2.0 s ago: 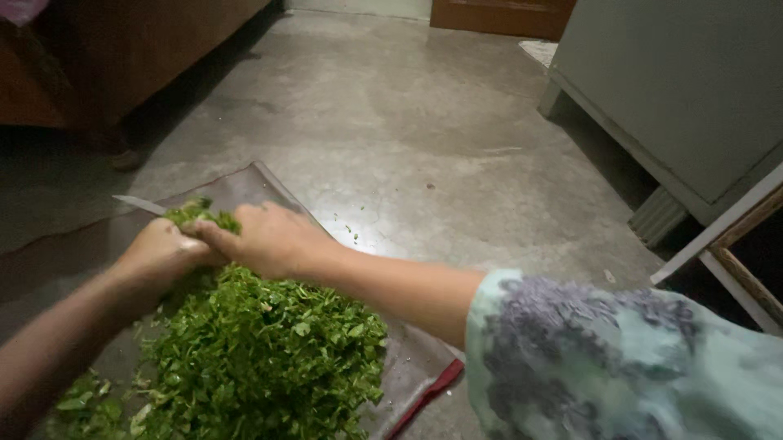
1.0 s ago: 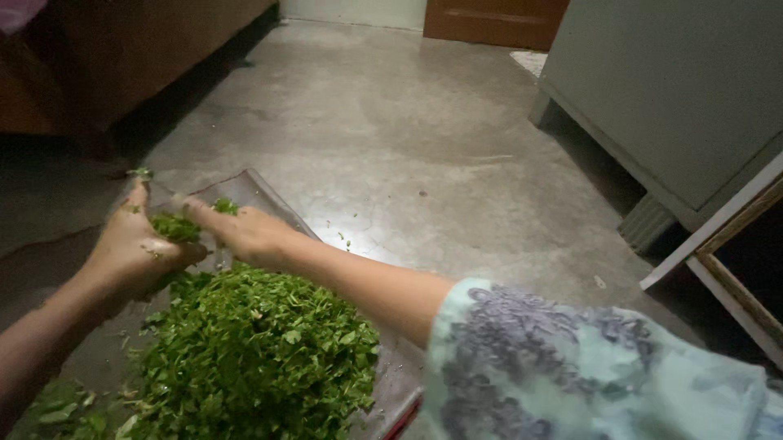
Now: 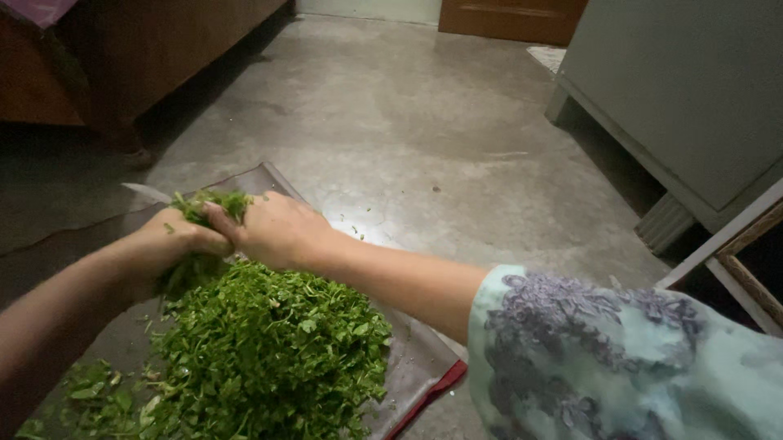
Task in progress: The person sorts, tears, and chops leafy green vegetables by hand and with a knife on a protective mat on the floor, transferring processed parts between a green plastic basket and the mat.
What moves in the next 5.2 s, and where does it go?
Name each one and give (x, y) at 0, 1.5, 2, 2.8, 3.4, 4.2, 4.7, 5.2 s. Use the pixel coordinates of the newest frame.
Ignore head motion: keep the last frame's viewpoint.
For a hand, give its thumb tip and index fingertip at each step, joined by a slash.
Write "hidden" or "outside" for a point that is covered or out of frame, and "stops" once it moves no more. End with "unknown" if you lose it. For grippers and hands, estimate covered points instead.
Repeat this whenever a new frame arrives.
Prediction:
yellow-handled knife: (186, 205) (244, 239) (237, 220) (241, 221) (223, 232) (218, 222) (225, 243) (234, 243)
handful of leafy greens: (198, 242) (200, 278) (200, 255) (197, 209) (167, 205) (216, 240) (217, 251) (225, 255)
left hand: (227, 248)/(230, 242) (223, 265)/(212, 281) (203, 223)/(202, 225) (232, 179)/(226, 191) (184, 193)/(178, 201) (240, 247)/(232, 258) (238, 257)/(222, 269) (245, 258)/(228, 268)
right hand: (203, 212)/(244, 239) (224, 257)/(254, 278) (205, 231)/(226, 227) (227, 218)/(229, 222) (225, 230)/(237, 243) (206, 240)/(214, 231) (222, 241)/(252, 278) (232, 242)/(262, 284)

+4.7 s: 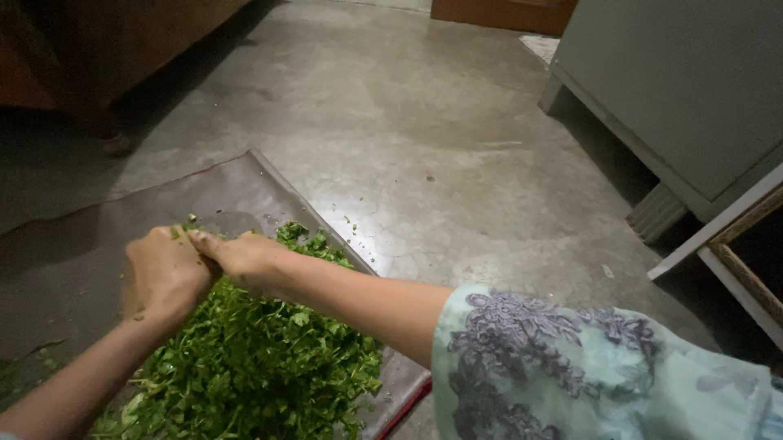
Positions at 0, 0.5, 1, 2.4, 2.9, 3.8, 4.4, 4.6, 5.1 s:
yellow-handled knife: (199, 236) (208, 236) (228, 219) (174, 220) (201, 236) (216, 232) (208, 212) (230, 190) (178, 173)
handful of leafy greens: (190, 244) (199, 249) (199, 228) (181, 261) (199, 258) (173, 230) (167, 224) (169, 214) (160, 213)
left hand: (212, 250)/(196, 263) (220, 252)/(203, 262) (192, 249)/(186, 247) (217, 258)/(208, 253) (231, 260)/(223, 264) (178, 235)/(172, 226) (198, 216)/(199, 219) (194, 186)/(198, 196) (158, 161)/(207, 185)
right hand: (195, 234)/(229, 272) (206, 235)/(238, 278) (209, 191)/(231, 232) (192, 224)/(197, 228) (202, 232)/(249, 272) (185, 193)/(197, 245) (198, 238)/(218, 219) (195, 204)/(198, 199) (175, 211)/(178, 174)

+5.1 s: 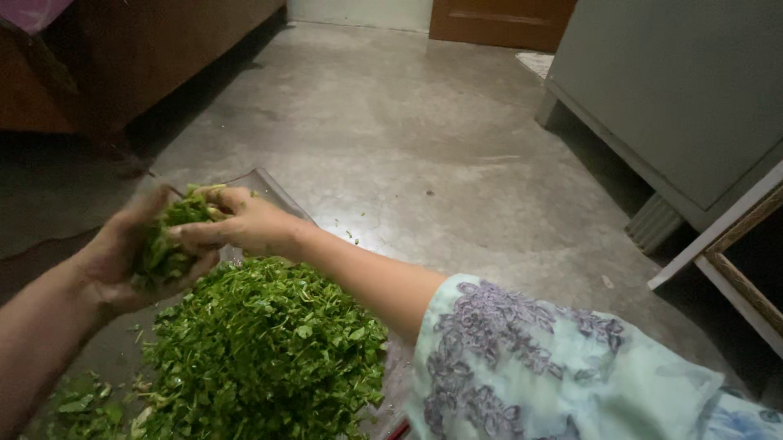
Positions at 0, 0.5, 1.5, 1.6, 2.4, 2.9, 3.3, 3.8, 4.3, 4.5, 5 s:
yellow-handled knife: (190, 199) (200, 196) (176, 226) (172, 228) (180, 240) (201, 226) (190, 229) (163, 227) (208, 246) (220, 257) (246, 281)
handful of leafy greens: (171, 238) (176, 238) (180, 262) (179, 263) (187, 250) (173, 252) (187, 258) (159, 269) (180, 249) (201, 241) (223, 267)
left hand: (169, 189)/(217, 210) (212, 216)/(206, 242) (211, 261)/(207, 259) (216, 263)/(211, 260) (192, 257)/(173, 272) (204, 264)/(191, 273) (211, 260)/(207, 269) (203, 266)/(201, 259) (211, 250)/(196, 267) (220, 240)/(209, 256) (209, 254)/(196, 247)
right hand: (186, 236)/(190, 200) (194, 254)/(181, 203) (176, 238)/(226, 241) (185, 230)/(222, 243) (165, 238)/(219, 268) (185, 217)/(208, 253) (190, 259)/(238, 230) (183, 234)/(202, 241) (191, 238)/(241, 277) (188, 233)/(242, 264) (228, 248)/(233, 283)

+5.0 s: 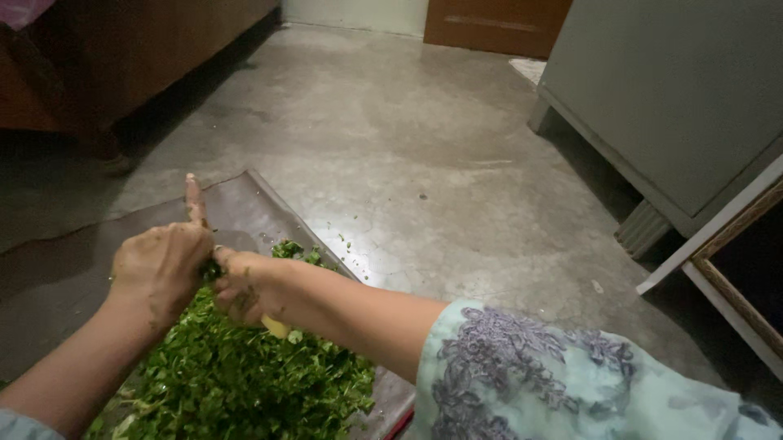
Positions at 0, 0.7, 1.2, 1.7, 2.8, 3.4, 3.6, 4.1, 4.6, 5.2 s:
yellow-handled knife: (232, 281) (214, 251) (195, 276) (161, 264) (136, 259) (148, 257) (164, 244) (89, 275) (222, 269) (198, 247)
handful of leafy greens: (208, 268) (191, 287) (169, 324) (151, 288) (123, 296) (160, 279) (177, 275) (169, 297) (163, 314) (189, 300)
left hand: (194, 254)/(180, 246) (215, 295)/(204, 292) (217, 311)/(207, 305) (185, 308)/(171, 319) (163, 302)/(149, 294) (198, 285)/(199, 277) (222, 278)/(212, 265) (190, 332)/(189, 301) (167, 340)/(166, 302) (198, 257)/(214, 267)
right hand: (214, 247)/(219, 284) (213, 264)/(244, 273) (202, 277)/(238, 290) (156, 275)/(206, 300) (146, 270)/(199, 285) (201, 270)/(242, 270) (201, 246)/(243, 260) (87, 266)/(130, 302) (241, 292)/(225, 263) (199, 246)/(193, 258)

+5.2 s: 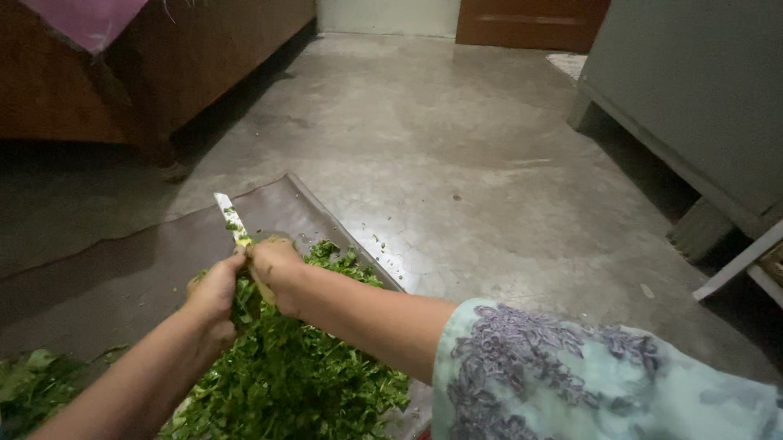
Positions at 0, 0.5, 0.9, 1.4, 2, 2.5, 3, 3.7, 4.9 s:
yellow-handled knife: (245, 247) (247, 270) (139, 305) (217, 258) (246, 370) stops
handful of leafy greens: (235, 297) (199, 292) (96, 327) (180, 299) (180, 282) (227, 233) (229, 232) (200, 215) (215, 213)
left hand: (243, 258)/(257, 267) (245, 275)/(244, 287) (157, 303)/(153, 319) (210, 277)/(218, 275) (207, 254)/(195, 261) (255, 217)/(242, 218) (255, 199)/(265, 212) (210, 171)/(224, 204) (214, 164)/(228, 183)
right hand: (244, 248)/(239, 258) (243, 228)/(234, 237) (269, 216)/(268, 213) (225, 238)/(219, 249) (224, 340)/(223, 325) (248, 259)/(246, 235) (263, 243)/(256, 235) (243, 230)/(244, 226) (225, 230)/(231, 222)

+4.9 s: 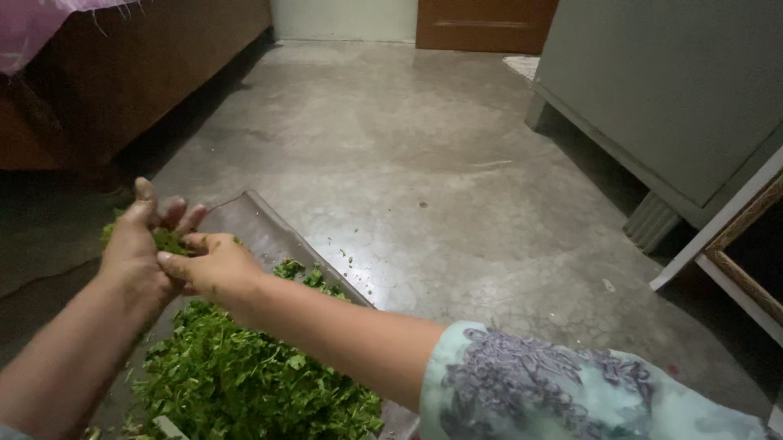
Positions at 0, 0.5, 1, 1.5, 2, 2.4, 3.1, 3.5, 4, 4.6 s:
yellow-handled knife: (171, 429) (171, 429) (171, 429) (171, 429) (171, 429) (171, 429) (171, 429) (171, 429) outside outside
handful of leafy greens: (149, 241) (167, 246) (108, 267) (78, 256) (71, 254) (72, 248) (85, 251) (121, 293) outside outside
left hand: (143, 187)/(165, 206) (198, 216)/(197, 231) (130, 225)/(132, 237) (126, 227)/(127, 241) (115, 223)/(128, 241) (113, 221)/(126, 228) outside/(82, 228) (138, 249)/(140, 266) outside outside
right hand: (161, 259)/(171, 248) (190, 277)/(200, 257) (149, 232)/(145, 256) (132, 222)/(122, 251) (120, 225)/(128, 259) (115, 231)/(105, 240) (158, 211)/(184, 231) (184, 274)/(164, 251) outside outside

